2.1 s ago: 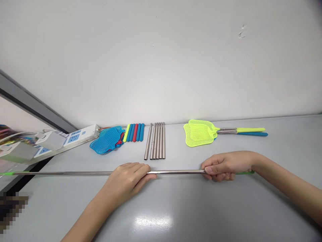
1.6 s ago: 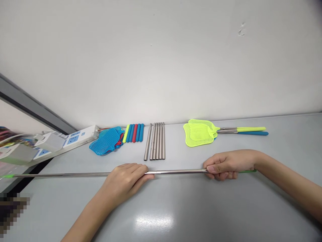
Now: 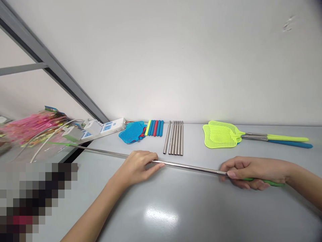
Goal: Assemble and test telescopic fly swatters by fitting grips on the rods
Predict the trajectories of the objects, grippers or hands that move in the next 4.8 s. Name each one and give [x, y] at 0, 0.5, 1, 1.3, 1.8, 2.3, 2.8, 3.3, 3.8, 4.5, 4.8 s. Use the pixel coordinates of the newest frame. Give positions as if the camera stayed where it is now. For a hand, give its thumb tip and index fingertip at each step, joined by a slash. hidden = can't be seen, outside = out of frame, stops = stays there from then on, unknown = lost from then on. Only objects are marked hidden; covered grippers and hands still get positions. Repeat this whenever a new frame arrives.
green telescopic fly swatter: [165, 163] [165, 164] [167, 165] [166, 163] [168, 165] [172, 168] [187, 166] [190, 166] [187, 175] [184, 167] [185, 169]
left hand: [161, 164]/[153, 167] [162, 165]/[155, 168] [165, 166]/[159, 169] [163, 165]/[156, 167] [166, 167]/[157, 171] [174, 171]/[165, 172] [173, 168]/[165, 172] [167, 164]/[162, 166] [174, 174]/[169, 178] [165, 162]/[157, 167] [167, 165]/[158, 171]
right hand: [227, 174]/[225, 181] [228, 171]/[225, 177] [229, 173]/[231, 181] [229, 172]/[230, 180] [230, 176]/[234, 186] [227, 181]/[225, 187] [236, 171]/[241, 180] [226, 171]/[228, 181] [216, 179]/[225, 192] [216, 175]/[218, 188] [217, 177]/[220, 188]

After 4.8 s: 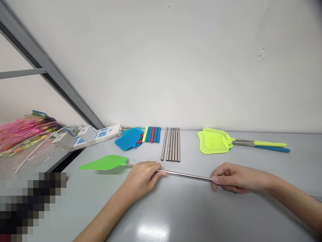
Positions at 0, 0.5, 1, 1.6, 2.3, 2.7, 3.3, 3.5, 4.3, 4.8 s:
green telescopic fly swatter: [184, 175] [185, 178] [186, 183] [188, 189] [190, 193] [191, 189] stops
left hand: [166, 172]/[157, 178] [170, 177]/[162, 183] [174, 182]/[167, 190] [175, 187]/[170, 195] [187, 198]/[175, 202] [182, 188]/[173, 194] [181, 184]/[162, 187] [181, 184]/[166, 186] [177, 185]/[175, 191] [177, 185]/[179, 191]
right hand: [214, 181]/[217, 193] [210, 184]/[215, 196] [209, 188]/[217, 200] [208, 195]/[227, 197] [205, 197]/[217, 211] [204, 193]/[210, 208] [206, 192]/[213, 203] stops

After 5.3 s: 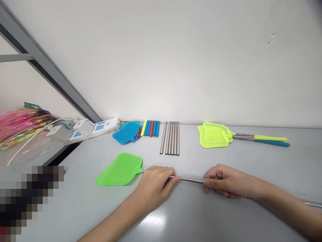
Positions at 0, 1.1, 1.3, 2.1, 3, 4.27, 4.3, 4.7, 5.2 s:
green telescopic fly swatter: [191, 179] [190, 178] [190, 178] [190, 179] [191, 179] [188, 177] [188, 177] [189, 177] [187, 174]
left hand: [179, 176]/[170, 185] [179, 174]/[159, 182] [179, 175]/[160, 183] [174, 175]/[176, 180] [176, 174]/[172, 180] [137, 146]/[135, 149] [137, 146]/[135, 149] [125, 137]/[125, 146] [91, 131]/[107, 140]
right hand: [203, 182]/[209, 195] [203, 181]/[207, 192] [203, 181]/[208, 193] [202, 183]/[208, 194] [203, 181]/[206, 193] [204, 185]/[207, 188] [204, 184]/[208, 189] [205, 181]/[219, 193] [207, 180]/[225, 193]

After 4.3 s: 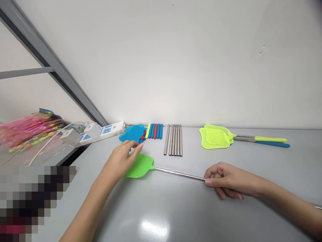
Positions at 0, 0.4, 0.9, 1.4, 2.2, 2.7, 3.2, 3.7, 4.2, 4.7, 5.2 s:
green telescopic fly swatter: [191, 176] [192, 176] [191, 173] [190, 170] [192, 175] [193, 176] [195, 177] [195, 179] [197, 179] [198, 181] [200, 181]
left hand: [143, 147]/[141, 150] [133, 138]/[133, 147] [105, 133]/[117, 141] [116, 137]/[128, 145] [125, 151]/[131, 154] [128, 153]/[132, 158] [131, 155]/[135, 159] [133, 156]/[139, 160] [137, 159]/[144, 162] [140, 161]/[146, 165] [145, 160]/[151, 164]
right hand: [207, 182]/[211, 188] [208, 180]/[221, 191] [209, 178]/[227, 190] [211, 177]/[223, 190] [212, 182]/[222, 195] [212, 182]/[224, 196] [212, 182]/[223, 196] [213, 185]/[223, 198] [213, 186]/[222, 199] stops

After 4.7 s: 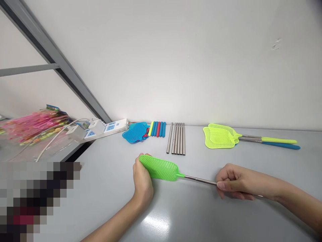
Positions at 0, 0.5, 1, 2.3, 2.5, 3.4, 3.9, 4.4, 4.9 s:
left hand: [143, 158]/[148, 163] [147, 158]/[153, 162] [155, 149]/[162, 158] [165, 156]/[174, 163] [165, 157]/[174, 164] [164, 158]/[178, 163] [167, 158]/[181, 164] [172, 158]/[187, 165] [170, 156]/[184, 162]
right hand: [217, 188]/[224, 201] [216, 187]/[223, 201] [216, 181]/[222, 196] stops

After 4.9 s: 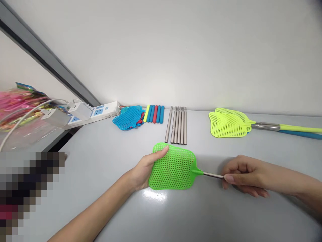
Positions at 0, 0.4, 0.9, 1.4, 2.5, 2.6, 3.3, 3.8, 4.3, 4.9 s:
left hand: [169, 148]/[185, 154] [167, 147]/[182, 154] [161, 137]/[189, 156] [159, 134]/[188, 158] [161, 143]/[174, 160] [160, 143]/[174, 160] [160, 145]/[170, 161] [161, 141]/[185, 157] [161, 139]/[190, 157] [161, 139]/[193, 157]
right hand: [223, 179]/[227, 192] [224, 179]/[226, 191] [222, 177]/[224, 189] [222, 177]/[225, 189] [223, 181]/[220, 191] [223, 180]/[219, 190] [223, 182]/[221, 191] [223, 181]/[225, 190] [224, 181]/[228, 192] [222, 182]/[226, 192]

